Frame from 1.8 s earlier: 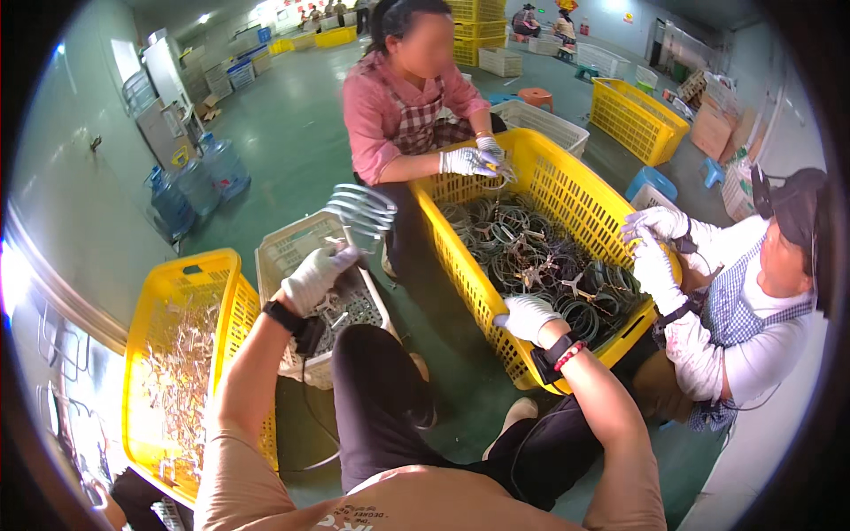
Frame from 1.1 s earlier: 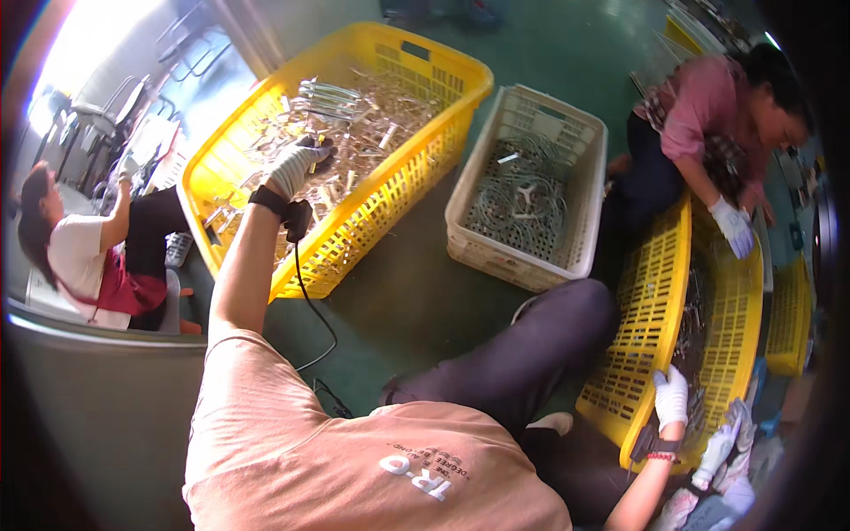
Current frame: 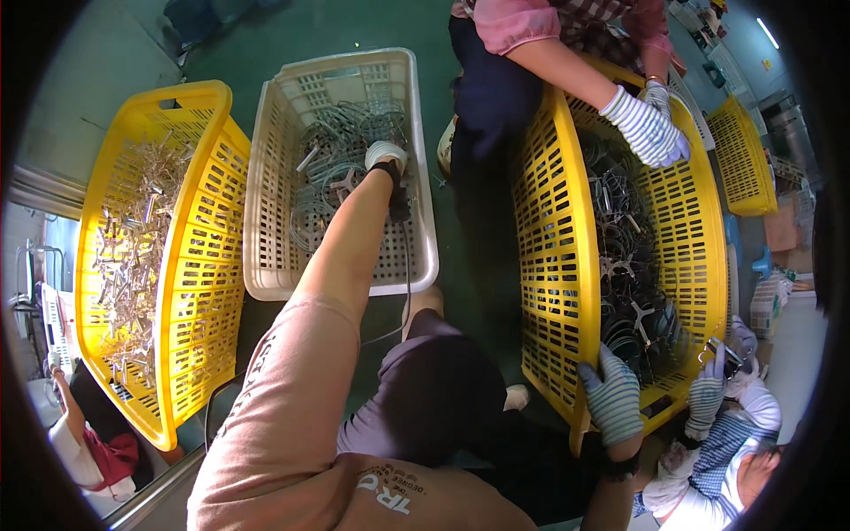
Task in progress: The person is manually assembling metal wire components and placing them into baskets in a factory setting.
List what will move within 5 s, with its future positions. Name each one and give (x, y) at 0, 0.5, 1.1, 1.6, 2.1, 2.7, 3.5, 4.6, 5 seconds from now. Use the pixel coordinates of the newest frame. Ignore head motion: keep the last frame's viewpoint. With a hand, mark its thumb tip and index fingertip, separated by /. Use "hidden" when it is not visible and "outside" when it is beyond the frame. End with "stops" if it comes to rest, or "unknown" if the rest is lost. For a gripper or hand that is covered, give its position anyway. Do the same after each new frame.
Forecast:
three-pronged wavy metal bracket: hidden hidden hidden hidden hidden hidden (140, 144) (663, 295) (648, 257)
left hand: (399, 161)/(395, 160) (399, 180)/(398, 177) (117, 275)/(117, 268) (86, 262)/(89, 252) (98, 153)/(112, 142) (66, 220)/(76, 207) (276, 290)/(303, 244) (649, 332)/(653, 328) (645, 298)/(647, 291)
right hand: (585, 365)/(593, 342) (588, 358)/(592, 338) (594, 340)/(593, 331) (586, 348)/(588, 336) (587, 352)/(597, 350) (583, 352)/(592, 349) (600, 378)/(605, 364) (634, 353)/(646, 330) (657, 333)/(670, 284)

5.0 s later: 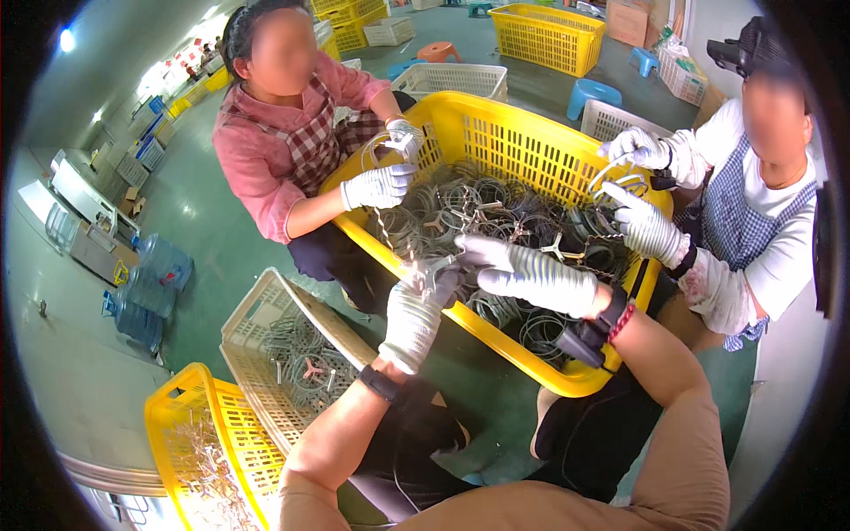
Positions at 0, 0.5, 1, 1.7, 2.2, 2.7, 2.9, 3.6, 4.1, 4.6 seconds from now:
three-pronged wavy metal bracket: (425, 255) (533, 259) (536, 274) (491, 248) (502, 260) (509, 250) (509, 259) (521, 265) (514, 291) (520, 293)
left hand: (454, 275)/(458, 267) (522, 295)/(508, 251) (508, 288)/(511, 304) (497, 274)/(504, 280) (551, 326)/(548, 315) (481, 281)/(480, 265) (484, 282)/(474, 233) (499, 284)/(495, 268) (515, 319)/(527, 301) (515, 324)/(525, 316)
right hand: (483, 281)/(466, 244) (546, 236)/(543, 245) (530, 240)/(526, 256) (547, 227)/(521, 236) (527, 242)/(514, 264) (539, 227)/(540, 238) (539, 235)/(540, 244) (526, 242)/(523, 256) (525, 250)/(515, 262) (515, 266)/(511, 279)

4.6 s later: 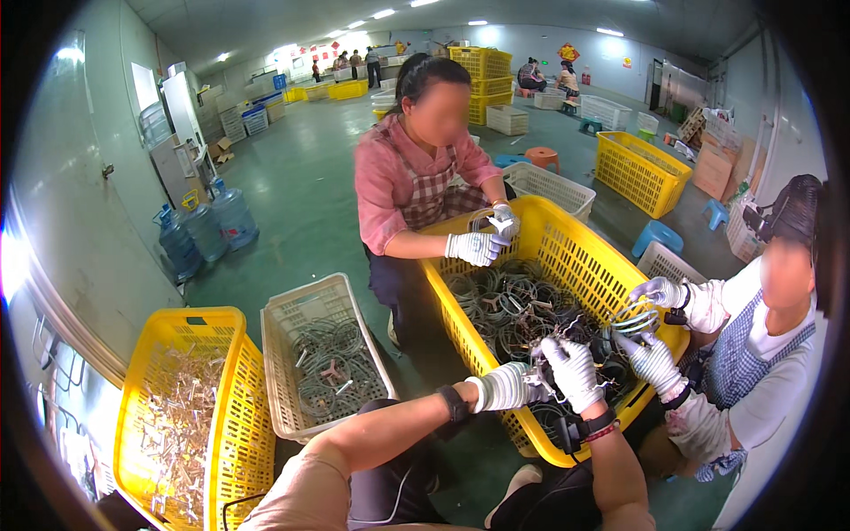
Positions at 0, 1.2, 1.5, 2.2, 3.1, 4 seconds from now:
three-pronged wavy metal bracket: (542, 368) (542, 346) (541, 334) (551, 334) (532, 333) (531, 344)
left hand: (528, 392)/(537, 390) (531, 361)/(542, 352) (537, 346)/(540, 340) (538, 349)/(542, 344) (537, 347)/(539, 346) (533, 362)/(536, 356)
right hand: (548, 342)/(540, 353) (578, 326)/(560, 334) (574, 325)/(561, 323) (576, 396)/(593, 377) (594, 347)/(594, 339) (567, 402)/(581, 372)

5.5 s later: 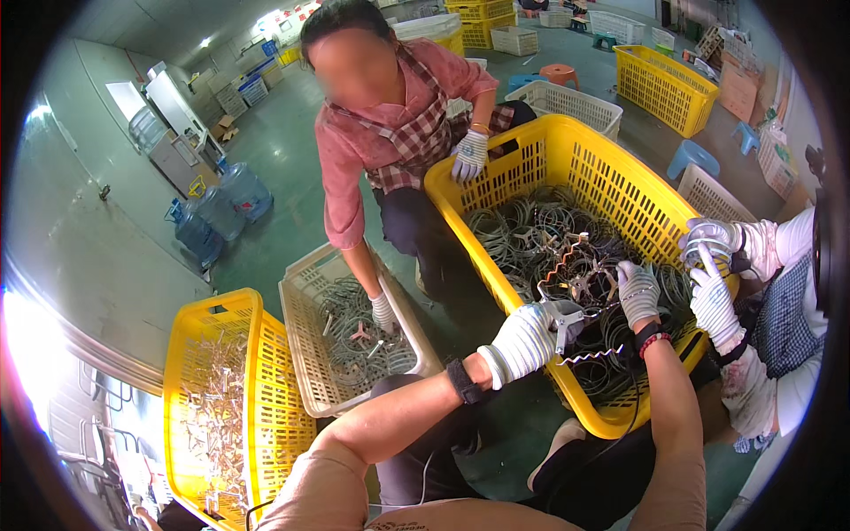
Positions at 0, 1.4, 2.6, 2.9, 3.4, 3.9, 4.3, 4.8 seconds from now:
three-pronged wavy metal bracket: (574, 311) (531, 247) (558, 285) (541, 287) (534, 283) (530, 280) (527, 276) (545, 254)
gray metal wire ring: hidden hidden (645, 251) (575, 267) (576, 274) (574, 277) (575, 273) (575, 251)
left hand: (577, 326)/(579, 317) (543, 273)/(549, 258) (539, 286)/(546, 272) (529, 297)/(533, 289) (523, 294)/(533, 283) (520, 293)/(533, 285) (513, 291)/(526, 282) (521, 288)/(523, 287)
right hand: (620, 269)/(623, 269) (598, 245)/(595, 254) (644, 241)/(635, 235) (599, 288)/(601, 273) (589, 320)/(590, 303) (584, 327)/(580, 313) (587, 320)/(590, 307) (560, 302)/(565, 269)

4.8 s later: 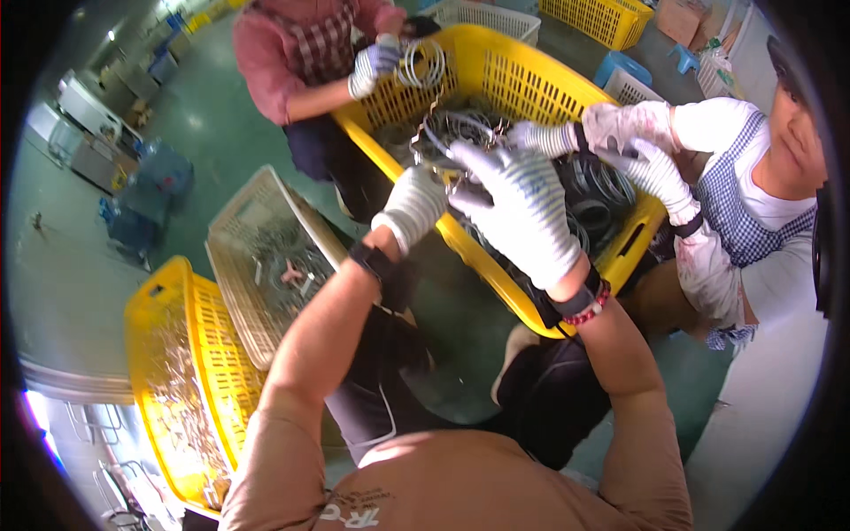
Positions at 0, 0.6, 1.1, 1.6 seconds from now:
three-pronged wavy metal bracket: (445, 157) (442, 164) (444, 159) (436, 171)
gray metal wire ring: (460, 135) (436, 153) (449, 151) (445, 140)
left hand: (425, 194)/(427, 193) (462, 195)/(458, 204) (461, 198)/(459, 202) (473, 206)/(477, 225)
right hand: (453, 193)/(452, 156) (459, 184)/(465, 133) (466, 184)/(468, 171) (466, 217)/(478, 119)

